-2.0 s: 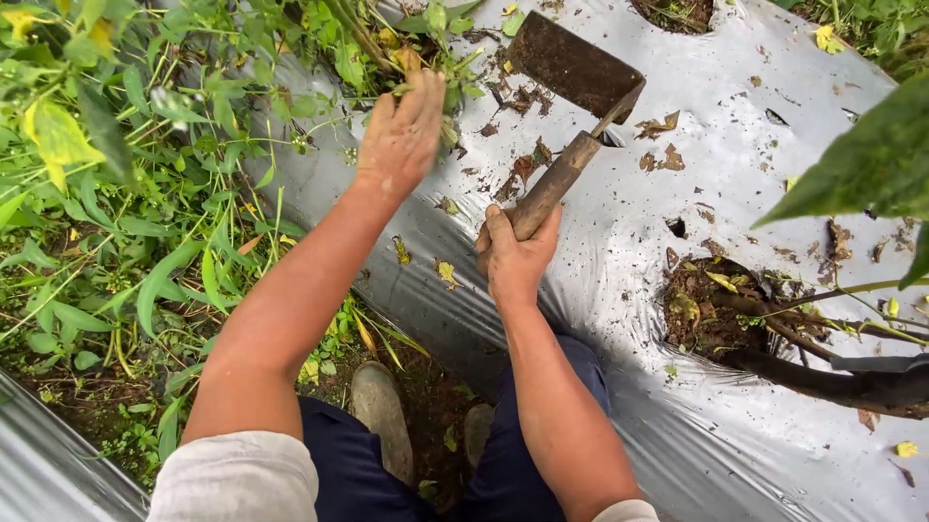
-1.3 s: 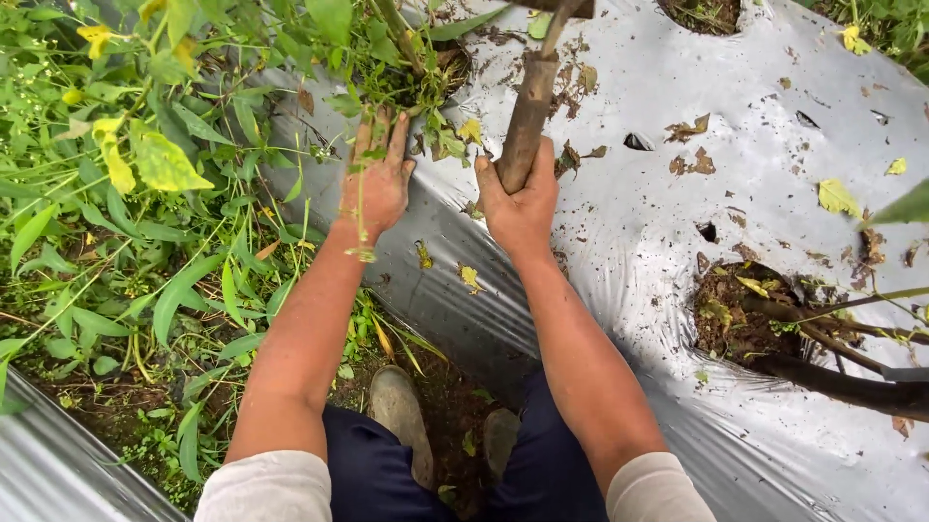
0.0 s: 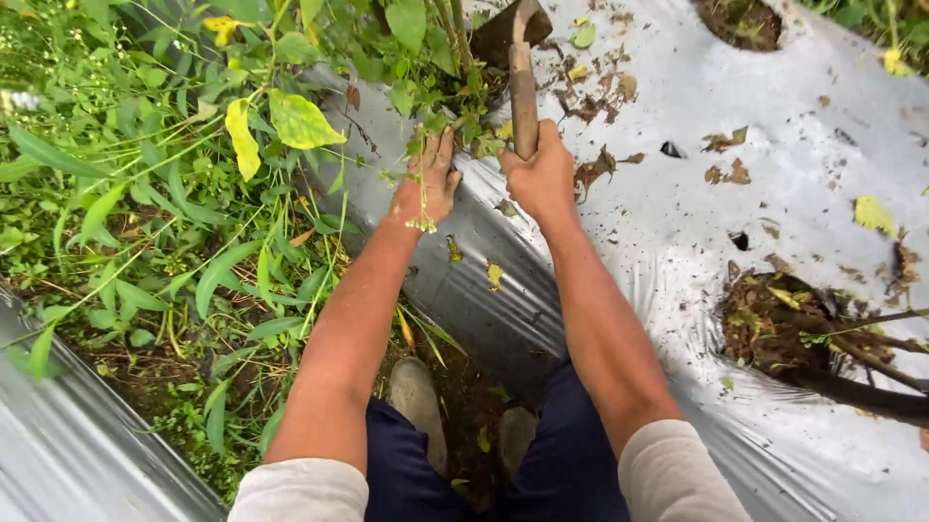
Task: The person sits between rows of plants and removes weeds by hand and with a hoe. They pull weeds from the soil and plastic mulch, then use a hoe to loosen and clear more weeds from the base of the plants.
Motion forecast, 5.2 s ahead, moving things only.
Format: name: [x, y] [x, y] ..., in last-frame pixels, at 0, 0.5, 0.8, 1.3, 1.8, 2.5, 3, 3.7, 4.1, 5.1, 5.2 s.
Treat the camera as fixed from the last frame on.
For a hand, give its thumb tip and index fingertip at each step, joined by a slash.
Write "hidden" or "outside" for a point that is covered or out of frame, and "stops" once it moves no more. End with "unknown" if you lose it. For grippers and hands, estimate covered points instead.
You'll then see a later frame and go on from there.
hand hoe with wooden handle: [521, 70] [555, 45] [531, 84] [533, 66] [544, 66] [583, 69] [585, 55] [518, 102] [601, 68] [665, 117] [662, 111]
small leafy weed sprig: [443, 109] [443, 109] [443, 109] [443, 109] [468, 103] [473, 114] [468, 99] [465, 115] [443, 125] [445, 159] [445, 193]
left hand: [458, 173]/[449, 130] [460, 175]/[452, 132] [461, 173]/[453, 131] [457, 170]/[451, 127] [413, 140]/[427, 152] [481, 161]/[465, 152] [475, 147]/[470, 161] [471, 139]/[471, 150] [462, 144]/[465, 157] [475, 213]/[472, 186] [490, 165]/[520, 100]
right hand: [504, 152]/[522, 150] [511, 125]/[530, 114] [512, 166]/[527, 150] [521, 141]/[541, 131] [518, 166]/[528, 152] [531, 145]/[550, 132] [532, 146]/[556, 126] [492, 186]/[501, 172] [522, 150]/[540, 141] [562, 194]/[586, 193] [560, 189]/[587, 189]

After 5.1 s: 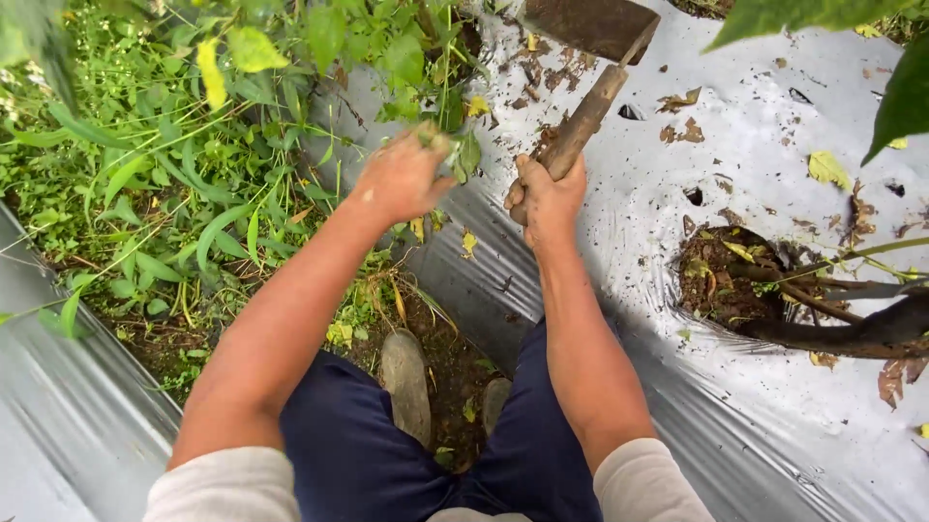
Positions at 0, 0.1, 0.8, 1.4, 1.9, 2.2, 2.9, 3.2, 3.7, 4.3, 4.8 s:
hand hoe with wooden handle: [610, 83] [610, 78] [603, 77] [588, 74] [592, 73] [592, 78] [606, 74] [610, 72] [598, 73] [582, 72] [582, 75]
weed with small white flowers: hidden hidden hidden hidden hidden hidden hidden hidden hidden [405, 231] [423, 187]
small leafy weed sprig: [436, 145] [437, 177] [437, 177] [437, 177] [437, 177] hidden hidden hidden hidden hidden hidden
left hand: [448, 183]/[447, 158] [461, 138]/[486, 77] [412, 102]/[388, 74] [373, 53]/[363, 16] [385, 143]/[369, 156] [367, 270]/[351, 282] [488, 148]/[447, 84] [435, 97]/[433, 87] [302, 261]/[306, 260] [406, 224]/[391, 171] [409, 65]/[416, 78]

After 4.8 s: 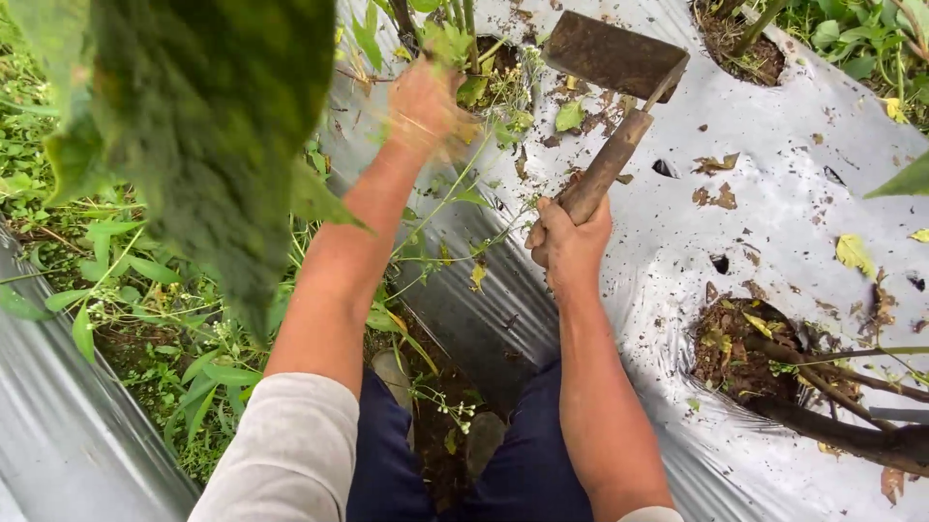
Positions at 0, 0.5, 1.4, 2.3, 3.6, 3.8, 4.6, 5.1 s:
hand hoe with wooden handle: [634, 126] [637, 131] [616, 117] [611, 109] [502, 42] [616, 8] [686, 155] [703, 198]
bunch of long leafy weeds: hidden hidden hidden hidden [172, 96] [166, 92] [152, 285] [288, 303]
weed with small white flowers: [443, 210] [385, 296] [469, 274] stops
left hand: [443, 82]/[449, 96] [337, 286]/[339, 289] outside outside [255, 93]/[286, 106] [239, 83]/[278, 94] [144, 264]/[171, 279] [299, 325]/[291, 314]
right hand: [541, 198]/[567, 196] [542, 205]/[570, 204] [532, 189]/[554, 187] [549, 175]/[561, 171] [491, 99]/[506, 80] [536, 85]/[561, 66] [563, 218]/[585, 207] [588, 261]/[618, 266]

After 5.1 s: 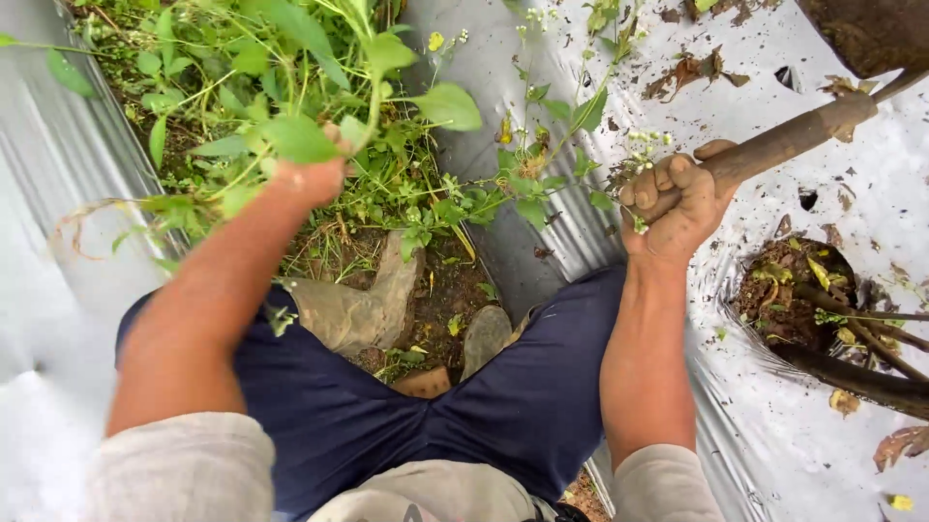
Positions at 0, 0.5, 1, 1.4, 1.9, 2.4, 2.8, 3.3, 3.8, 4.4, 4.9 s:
hand hoe with wooden handle: [846, 113] [817, 83] [729, 58] [681, 44] [588, 15] [567, 17] [556, 26] [583, 38] [609, 35] [633, 30] [664, 50]
bunch of long leafy weeds: [341, 138] [301, 81] [301, 81] [301, 81] [301, 81] [329, 81] [213, 82] [174, 138] [331, 249] [275, 71] outside
weed with small white flowers: [530, 171] [530, 171] [390, 56] hidden hidden hidden hidden hidden hidden hidden hidden
left hand: [342, 171]/[336, 159] [508, 251]/[504, 199] [382, 141]/[388, 124] [293, 128]/[348, 107] [287, 136]/[353, 111] [367, 152]/[390, 151] [281, 133]/[280, 138] [243, 141]/[248, 148] [405, 280]/[370, 247] [351, 85]/[371, 70] outside
right hand: [678, 164]/[709, 177] [658, 157]/[683, 145] [602, 147]/[627, 144] [567, 147]/[592, 139] [500, 134]/[521, 117] [486, 131]/[503, 111] [482, 143]/[499, 125] [505, 153]/[525, 134] [530, 149]/[549, 133] [528, 123]/[553, 114] [552, 118]/[572, 122]

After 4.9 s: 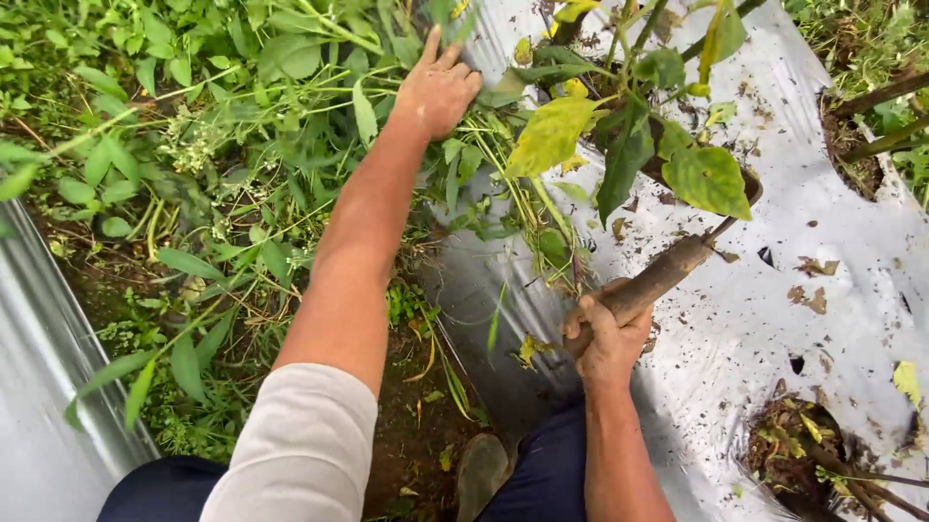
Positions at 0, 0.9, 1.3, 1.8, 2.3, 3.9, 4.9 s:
hand hoe with wooden handle: [691, 251] [658, 253] [631, 249] [517, 232] [460, 245] [390, 319] [424, 169]
bunch of long leafy weeds: [421, 94] [250, 365] [280, 400] [287, 409] [304, 513] [266, 414] [256, 447]
left hand: [454, 93]/[469, 88] [317, 324]/[313, 323] [343, 354]/[343, 356] [362, 366]/[362, 369] [383, 484]/[385, 486] [328, 408]/[334, 396] [340, 451]/[356, 435]
right hand: [584, 297]/[602, 299] [560, 323]/[589, 313] [554, 322]/[579, 309] [488, 316]/[501, 301] [445, 333]/[454, 314] [408, 395]/[416, 369] [409, 242]/[426, 242]

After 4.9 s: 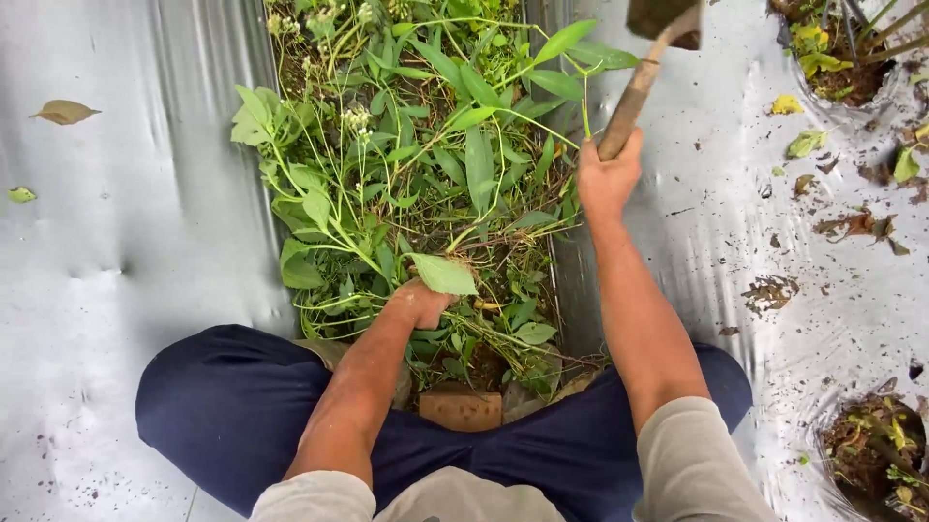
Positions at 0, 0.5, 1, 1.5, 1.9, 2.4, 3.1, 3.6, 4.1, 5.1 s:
hand hoe with wooden handle: [644, 75] [487, 187] [502, 197] [515, 219] [457, 245] [480, 238] [527, 233] [528, 241] [526, 253] [763, 356]
bunch of long leafy weeds: [399, 261] [395, 258] [411, 228] [400, 219] [392, 209] [401, 225] [474, 197] [457, 223] [462, 215] [686, 227]
left hand: [433, 310]/[446, 305] [438, 282]/[460, 270] [446, 253]/[515, 249] [425, 252]/[439, 243] [422, 262]/[436, 238] [395, 237]/[309, 237] [489, 217]/[437, 219] [464, 245]/[405, 253] [481, 238]/[420, 253] [597, 236]/[583, 235]
right hand: [588, 143]/[605, 148] [504, 244]/[513, 242] [503, 247]/[513, 247] [494, 256]/[499, 249] [435, 303]/[465, 294] [457, 284]/[488, 288] [485, 274]/[522, 268] [497, 277]/[521, 278] [498, 286]/[521, 287] [716, 451]/[755, 434]

